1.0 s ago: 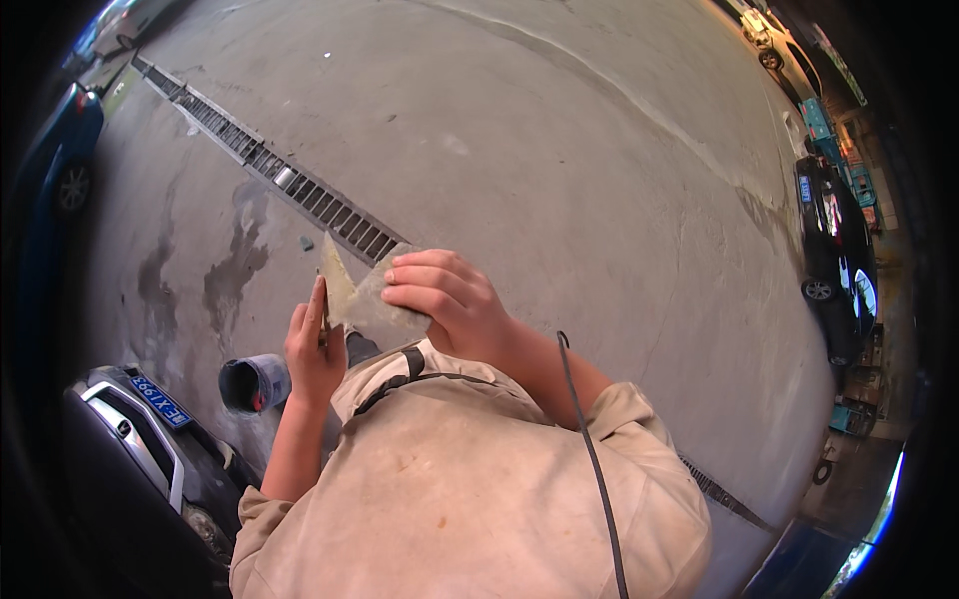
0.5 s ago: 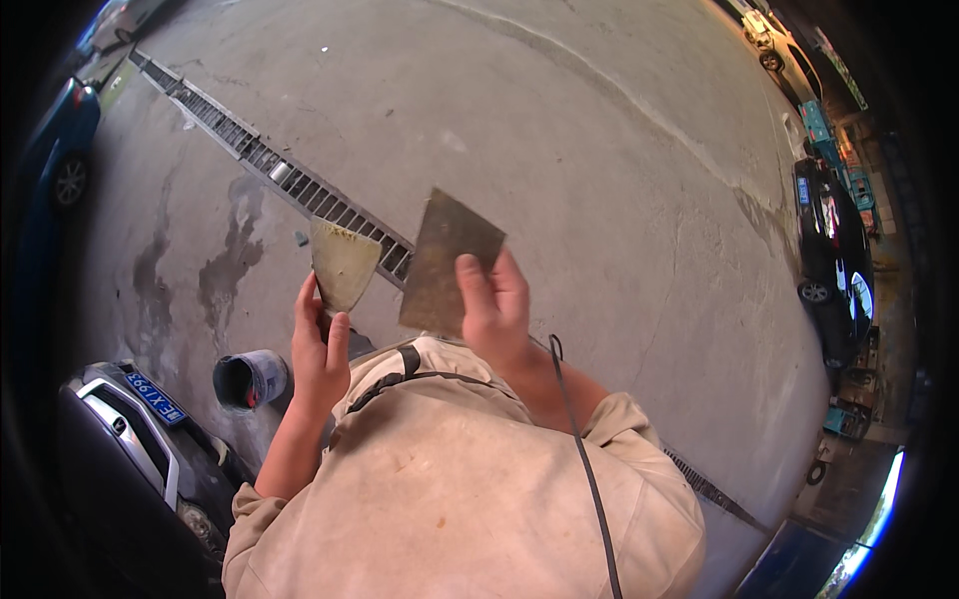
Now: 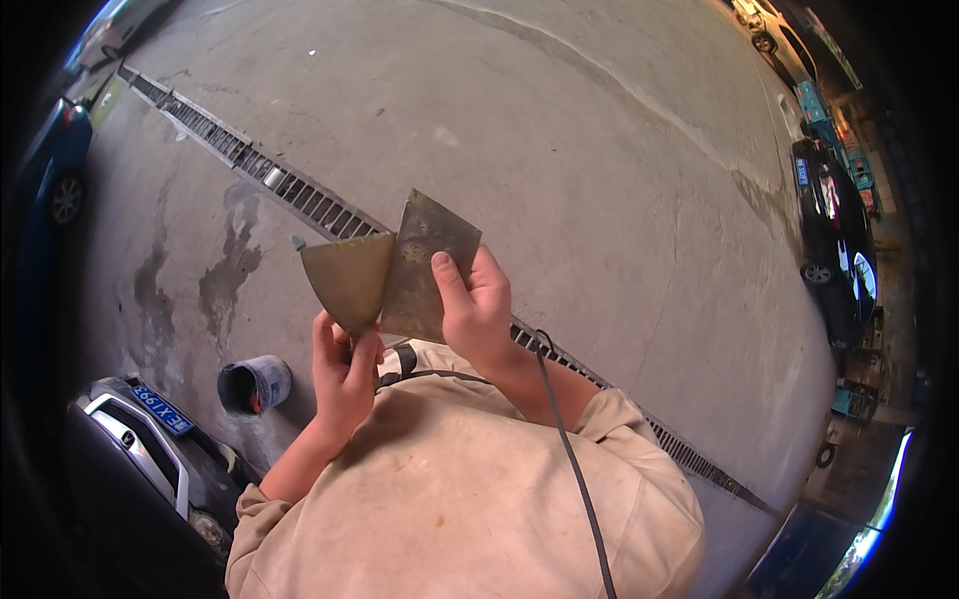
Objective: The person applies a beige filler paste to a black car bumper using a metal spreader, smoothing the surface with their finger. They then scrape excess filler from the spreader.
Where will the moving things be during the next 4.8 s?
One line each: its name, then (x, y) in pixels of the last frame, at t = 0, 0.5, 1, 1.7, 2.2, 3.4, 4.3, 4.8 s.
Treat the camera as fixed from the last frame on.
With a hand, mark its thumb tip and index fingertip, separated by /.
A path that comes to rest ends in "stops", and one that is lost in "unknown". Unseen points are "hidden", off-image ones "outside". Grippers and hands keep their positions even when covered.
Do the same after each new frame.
triangular metal putty knife: (351, 292) (373, 318) (391, 318) (381, 282) (380, 240) (350, 269) (345, 317) (371, 332)
rectangular metal spreader: (429, 270) (427, 270) (406, 261) (416, 247) (366, 264) (360, 326) (375, 370) (366, 276)
left hand: (370, 332)/(354, 306) (399, 354)/(395, 337) (408, 352)/(404, 334) (368, 314)/(383, 305) (378, 295)/(381, 271) (370, 326)/(375, 318) (391, 396)/(391, 368) (396, 391)/(385, 343)
right hand: (441, 256)/(434, 252) (432, 256)/(428, 245) (413, 255)/(414, 247) (440, 266)/(413, 238) (406, 278)/(392, 243) (394, 344)/(368, 315) (396, 378)/(372, 352) (385, 306)/(373, 263)

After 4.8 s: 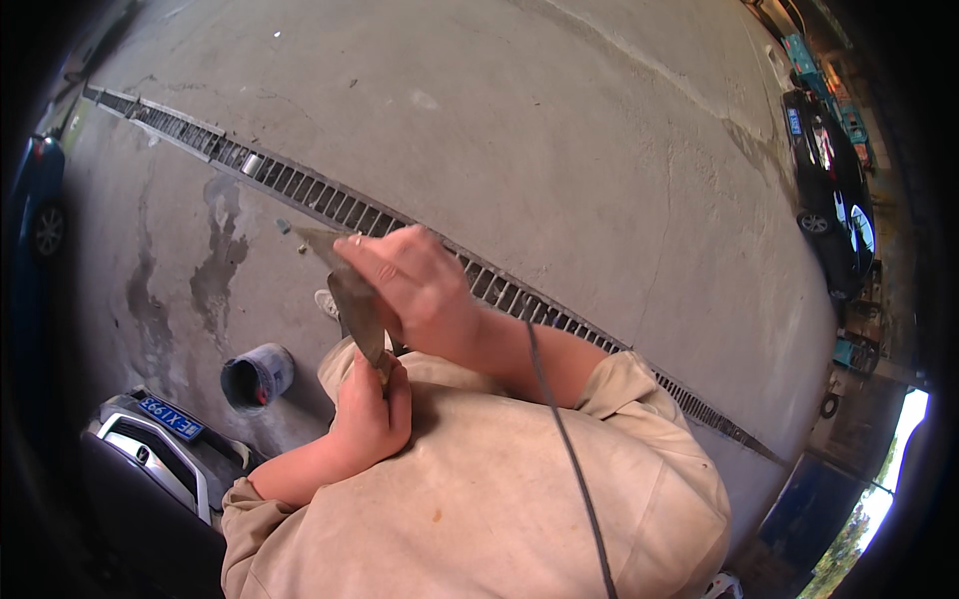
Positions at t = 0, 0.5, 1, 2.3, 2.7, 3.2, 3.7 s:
triangular metal putty knife: (360, 319) (405, 317) (420, 322) (415, 324) (418, 328) (414, 334) (413, 334)
rectangular metal spreader: (345, 264) (455, 174) (400, 225) (442, 279) (458, 292) (468, 305) (473, 311)
left hand: (393, 377)/(376, 329) (360, 351)/(416, 366) (373, 352)/(425, 376) (370, 355)/(417, 377) (371, 356)/(417, 378) (374, 364)/(413, 380) (373, 364)/(409, 377)
right hand: (369, 292)/(349, 250) (455, 112)/(386, 141) (376, 184)/(343, 241) (402, 230)/(358, 251) (413, 239)/(374, 256) (417, 257)/(386, 273) (418, 263)/(399, 289)

